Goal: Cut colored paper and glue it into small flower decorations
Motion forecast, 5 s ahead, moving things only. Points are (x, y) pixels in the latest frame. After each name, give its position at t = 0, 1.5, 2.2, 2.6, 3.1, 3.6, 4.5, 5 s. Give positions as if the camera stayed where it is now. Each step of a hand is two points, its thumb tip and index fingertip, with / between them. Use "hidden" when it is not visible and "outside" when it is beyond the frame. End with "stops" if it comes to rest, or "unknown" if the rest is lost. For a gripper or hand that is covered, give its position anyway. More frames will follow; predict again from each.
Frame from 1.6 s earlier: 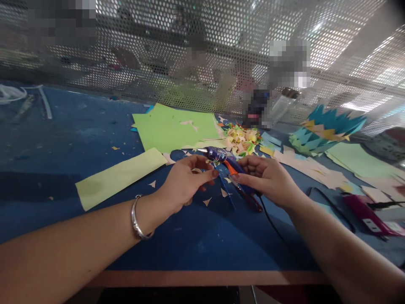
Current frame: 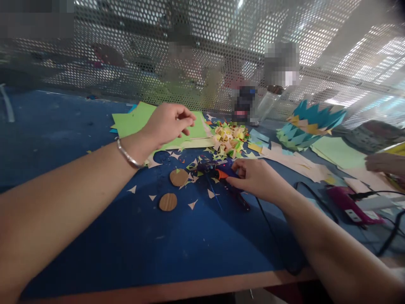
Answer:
brown cardboard disc: (179, 177) (179, 177) (179, 177) (178, 179) (178, 178) (182, 181) (188, 179) (188, 175)
left hand: (193, 123)/(196, 124) (178, 181)/(167, 186) (167, 175)/(170, 180) (160, 176)/(169, 177) (176, 180)/(178, 174) (180, 183)/(180, 175) (182, 180)/(186, 177) (180, 170)/(180, 170)
right hand: (228, 179)/(236, 178) (270, 215)/(267, 204) (275, 203)/(264, 195) (255, 189)/(246, 186) (199, 193)/(201, 197) (194, 189)/(197, 189) (194, 180)/(195, 181) (196, 179)/(198, 180)

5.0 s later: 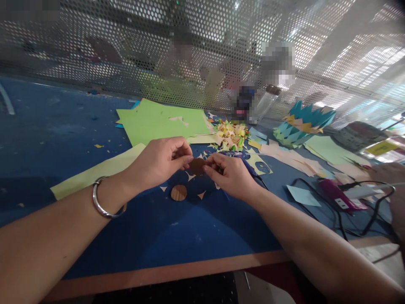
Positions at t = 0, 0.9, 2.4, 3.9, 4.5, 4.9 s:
brown cardboard disc: (197, 166) (196, 166) (200, 159) (202, 158) (204, 162) (204, 164)
left hand: (193, 160)/(191, 160) (197, 170)/(197, 171) (204, 164)/(200, 166) (197, 156)/(197, 152) (198, 166)/(201, 166) (198, 167)/(199, 168)
right hand: (206, 169)/(207, 170) (205, 172)/(206, 173) (207, 163)/(212, 170) (207, 163)/(206, 162) (206, 164)/(211, 168) (204, 167)/(210, 171)

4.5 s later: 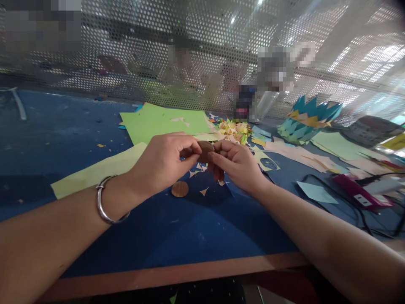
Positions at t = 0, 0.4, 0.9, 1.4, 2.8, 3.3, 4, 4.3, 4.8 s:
brown cardboard disc: (204, 151) (204, 153) (204, 153) (203, 151) (197, 172) stops
pale yellow-green paper strip: (98, 171) (98, 171) (98, 171) (98, 171) (98, 171) (98, 171) (115, 184) (120, 196) (82, 184)
left hand: (197, 156)/(201, 157) (198, 158)/(199, 159) (195, 157)/(197, 158) (193, 156)/(195, 158) (157, 138)/(158, 136) (154, 156)/(138, 145) (163, 151)/(162, 155) (162, 166)/(176, 163) unknown
right hand: (206, 153)/(212, 159) (205, 156)/(211, 161) (204, 157)/(210, 162) (203, 156)/(209, 161) (202, 171)/(216, 177) (201, 171)/(214, 177) stops

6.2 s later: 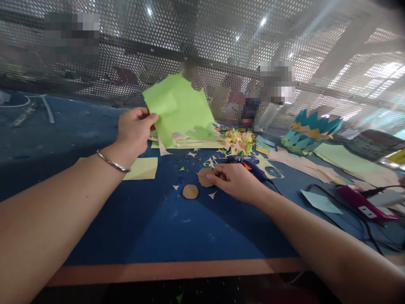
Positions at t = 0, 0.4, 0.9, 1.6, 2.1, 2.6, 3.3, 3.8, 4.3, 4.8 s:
brown cardboard disc: (206, 177) (206, 177) (207, 160) (216, 150) (214, 151) (214, 151) (208, 160) (205, 163) (204, 163) (201, 148)
bright green paper sheet with cut edges: (194, 117) (200, 107) (207, 105) (200, 131) (188, 135) (185, 138) (188, 138) (187, 139) (188, 141) (189, 132)
right hand: (209, 177)/(223, 184) (209, 176)/(222, 184) (211, 162)/(216, 172) (219, 149)/(222, 158) (219, 151)/(223, 160) (217, 153)/(217, 158) (211, 163)/(210, 153) (208, 167)/(207, 156) (209, 167)/(207, 155) (238, 142)/(237, 142)

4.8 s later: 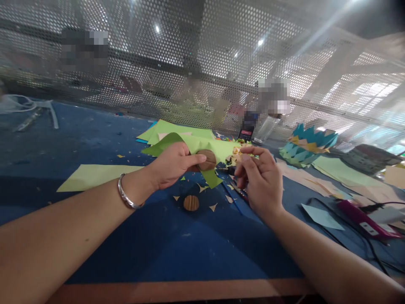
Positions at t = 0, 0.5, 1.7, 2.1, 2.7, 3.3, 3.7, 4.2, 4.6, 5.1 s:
brown cardboard disc: (206, 160) (212, 164) hidden (190, 147) (199, 150) (202, 149) (202, 146) (210, 153) (215, 156) (216, 156)
bright green paper sheet with cut edges: (196, 145) (213, 146) hidden (185, 133) (191, 135) (193, 133) (194, 130) (205, 134) (213, 137) (215, 136)
dark red-handled snips: hidden hidden (250, 201) (247, 188) (241, 166) (230, 163) (235, 162) (231, 162) (234, 165) (235, 164)
left hand: (211, 161)/(195, 162) (217, 162)/(198, 173) unknown
right hand: (242, 155)/(241, 155) (223, 162)/(231, 175) (250, 168)/(254, 174) unknown

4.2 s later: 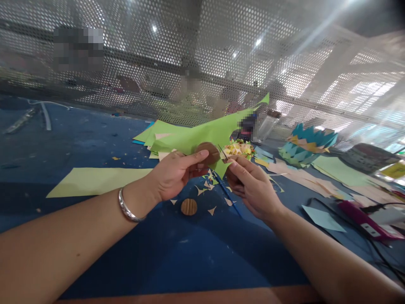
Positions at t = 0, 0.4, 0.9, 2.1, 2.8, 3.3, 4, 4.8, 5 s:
brown cardboard disc: (208, 155) (214, 159) (214, 159) (211, 159) (208, 162) (206, 164) (206, 162) (202, 156) (203, 157)
bright green paper sheet with cut edges: (202, 136) (210, 139) (213, 138) (214, 136) (206, 141) (201, 144) (196, 141) (193, 137) (194, 138)
right hand: (230, 159)/(231, 173) (232, 159)/(240, 178) (234, 158)/(242, 178) (234, 160)/(235, 177) (228, 162)/(231, 180) stops

